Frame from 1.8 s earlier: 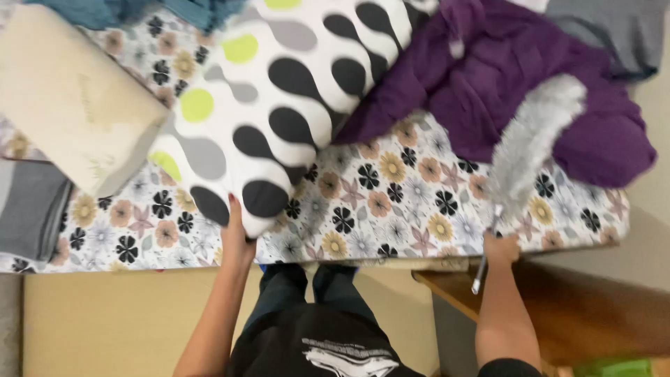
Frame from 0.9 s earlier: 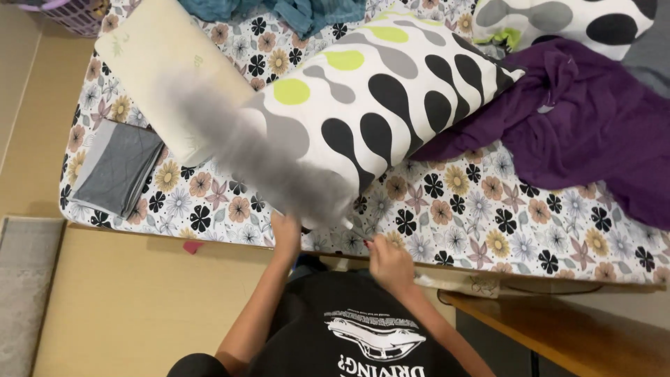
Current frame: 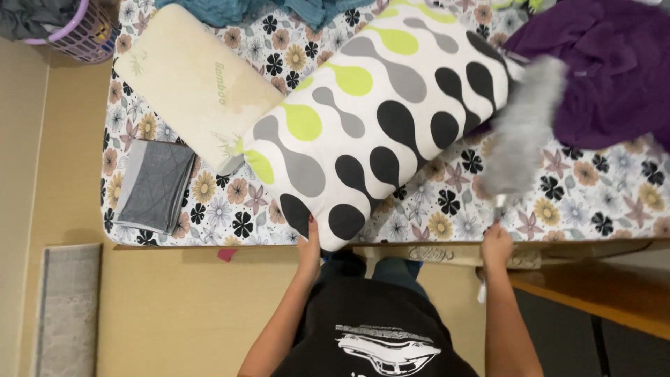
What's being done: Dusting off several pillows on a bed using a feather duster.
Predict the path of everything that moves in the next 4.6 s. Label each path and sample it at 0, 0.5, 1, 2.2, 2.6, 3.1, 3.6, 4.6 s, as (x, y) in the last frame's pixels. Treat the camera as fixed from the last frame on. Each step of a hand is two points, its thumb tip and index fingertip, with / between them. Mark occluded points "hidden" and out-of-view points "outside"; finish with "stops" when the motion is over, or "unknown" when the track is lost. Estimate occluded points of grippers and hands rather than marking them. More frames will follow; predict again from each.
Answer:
grey feather duster: (518, 147) (359, 200) (387, 137) (555, 112) (355, 170) (444, 107) (619, 109) (609, 97)
white pillow with black, grey and lime pattern: (372, 117) (385, 119) (390, 109) (386, 112) (392, 111) (385, 113) (384, 111) (398, 79)
left hand: (310, 219)/(310, 214) (307, 224)/(318, 232) (309, 212)/(286, 210) (360, 191)/(310, 180) (362, 200)/(318, 182) (362, 196)/(315, 188) (362, 198)/(315, 188) (366, 131)/(342, 103)
right hand: (496, 225)/(488, 232) (440, 236)/(434, 232) (443, 223)/(437, 218) (528, 204)/(522, 199) (448, 215)/(436, 210) (441, 203)/(432, 203) (549, 142)/(536, 142) (551, 158)/(540, 157)

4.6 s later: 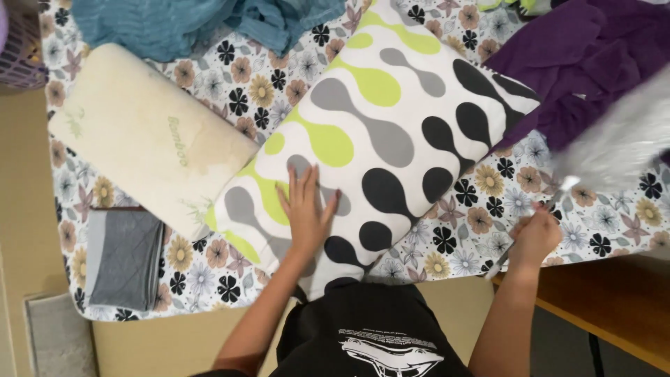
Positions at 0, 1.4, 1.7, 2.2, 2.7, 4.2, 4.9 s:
grey feather duster: (607, 145) (471, 101) (252, 300) (431, 141) (253, 303) (329, 174) (294, 200)
white pillow with black, grey and lime pattern: (372, 147) (355, 168) stops
left hand: (340, 196)/(310, 166) (256, 199)/(260, 200) (227, 313)/(224, 306) outside (350, 317)/(342, 307) (304, 279)/(304, 272) (270, 271)/(279, 255)
right hand: (542, 208)/(530, 204) (447, 202)/(441, 204) (358, 315)/(357, 320) (415, 225)/(399, 228) (380, 304)/(371, 309) (387, 256)/(389, 256) (392, 258)/(385, 239)

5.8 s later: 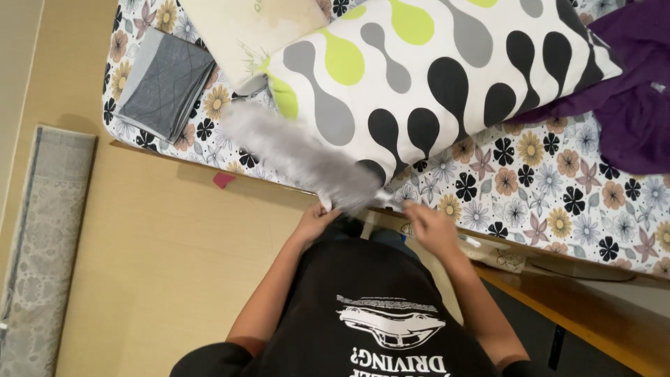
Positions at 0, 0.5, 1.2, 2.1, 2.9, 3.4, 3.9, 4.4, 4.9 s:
grey feather duster: (319, 170) (476, 108) (447, 93) (372, 185) (364, 170) (549, 65) (385, 91) (371, 73) outside
white pillow with black, grey and lime pattern: (429, 79) (429, 79) (453, 90) (486, 99) (469, 73) (428, 53) (425, 45) (421, 39) (416, 48)
left hand: (338, 211)/(340, 210) (339, 205)/(298, 185) (326, 156)/(304, 131) (378, 182)/(373, 154) (385, 179)/(384, 151) (376, 158)/(385, 124) (375, 141)/(383, 114) (367, 156)/(377, 130) (364, 155)/(375, 128)
right hand: (410, 212)/(402, 208) (455, 209)/(453, 203) (449, 205)/(444, 201) (455, 237)/(453, 222) (466, 198)/(458, 192) (500, 169)/(493, 166) (472, 128)/(465, 125) (457, 90)/(450, 85) (531, 61)/(527, 57)

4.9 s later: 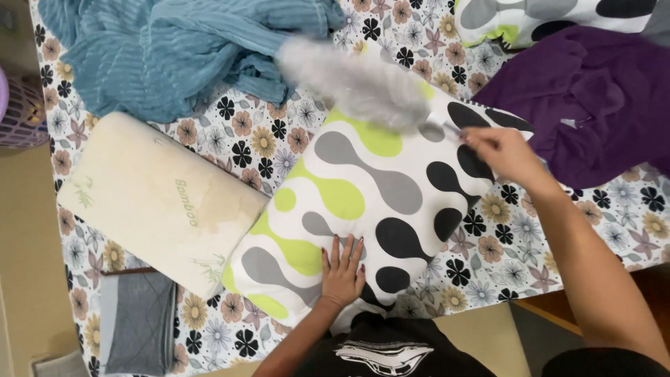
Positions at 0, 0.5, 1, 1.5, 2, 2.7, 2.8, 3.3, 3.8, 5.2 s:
grey feather duster: (377, 94) (479, 97) (306, 316) (336, 235) (418, 148) (322, 277) (322, 346) (350, 222) (443, 145) (469, 159)
white pillow with black, grey and lime pattern: (372, 188) (394, 214) (380, 187) (379, 176) (372, 194) (381, 186) (375, 181) (380, 178) (375, 181) (367, 182)
left hand: (360, 267)/(359, 241) (375, 275)/(350, 255) (333, 283)/(283, 301) (350, 311)/(334, 302) (342, 326)/(334, 311) (354, 335)/(344, 332) (353, 332)/(343, 328) (353, 327)/(343, 321) (351, 325)/(350, 331) (347, 319)/(345, 332)
right hand: (475, 138)/(469, 131) (508, 149)/(505, 148) (410, 287)/(399, 283) (420, 280)/(425, 298) (460, 256)/(452, 236) (418, 328)/(408, 317) (422, 349)/(410, 343) (418, 281)/(419, 289) (467, 232)/(454, 227) (460, 267)/(454, 269)

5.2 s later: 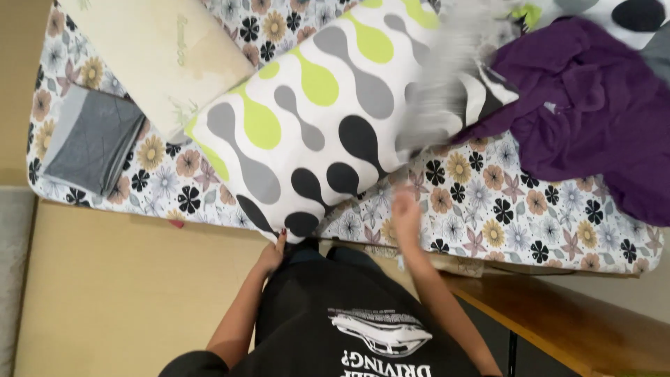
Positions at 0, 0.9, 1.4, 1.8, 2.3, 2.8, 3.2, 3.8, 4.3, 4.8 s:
grey feather duster: (438, 94) (441, 94) (493, 163) (277, 169) (448, 141) (423, 133) (489, 136) (455, 106) (488, 79) (227, 141)
white pillow with black, grey and lime pattern: (345, 115) (348, 105) (337, 104) (348, 102) (338, 100) (339, 107) (339, 110) (342, 105) (340, 107) (367, 108)
left hand: (283, 233)/(279, 249) (288, 153)/(277, 127) (286, 155)/(272, 127) (288, 158)/(278, 135) (290, 156)/(274, 127) (291, 155)/(276, 126) (290, 158)/(276, 130) (290, 164)/(283, 136) (292, 174)/(285, 148) (275, 193)/(259, 185)
right hand: (397, 197)/(392, 199) (415, 200)/(409, 201) (441, 221)/(434, 220) (352, 227)/(352, 217) (412, 233)/(412, 226) (403, 224)/(405, 219) (428, 215)/(432, 205) (414, 201)/(414, 191) (475, 161)/(473, 161) (322, 207)/(309, 203)

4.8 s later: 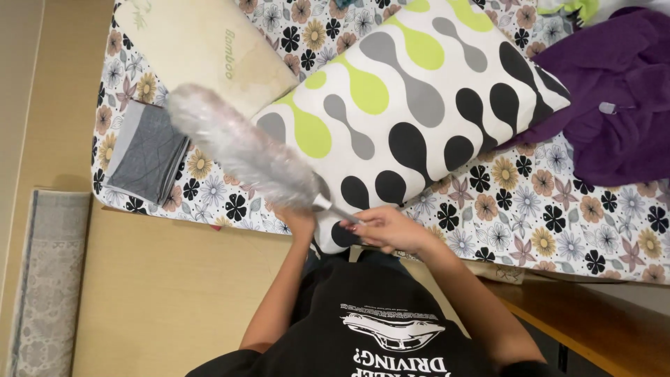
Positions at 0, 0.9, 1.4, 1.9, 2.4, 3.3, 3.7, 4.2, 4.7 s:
grey feather duster: (262, 162) (414, 84) (335, 180) (362, 88) (567, 12) (404, 96) (540, 50) (480, 94) (365, 162)
white pillow with black, grey and lime pattern: (398, 117) (386, 133) (397, 131) (402, 133) (401, 132) (384, 130) (361, 116) (369, 122) (369, 126)
left hand: (305, 204)/(289, 196) (251, 146)/(275, 141) (273, 188)/(285, 181) (303, 220)/(298, 196) (311, 210)/(302, 188) (271, 172)/(276, 164) (252, 166)/(229, 161) (313, 164)/(285, 144) (310, 168)/(283, 149)
right hand: (355, 228)/(342, 223) (437, 196)/(439, 183) (447, 206)/(438, 203) (489, 175)/(483, 173) (580, 118)/(582, 116) (501, 158)/(497, 146) (525, 155)/(519, 153) (501, 187)/(496, 189) (427, 234)/(422, 236)

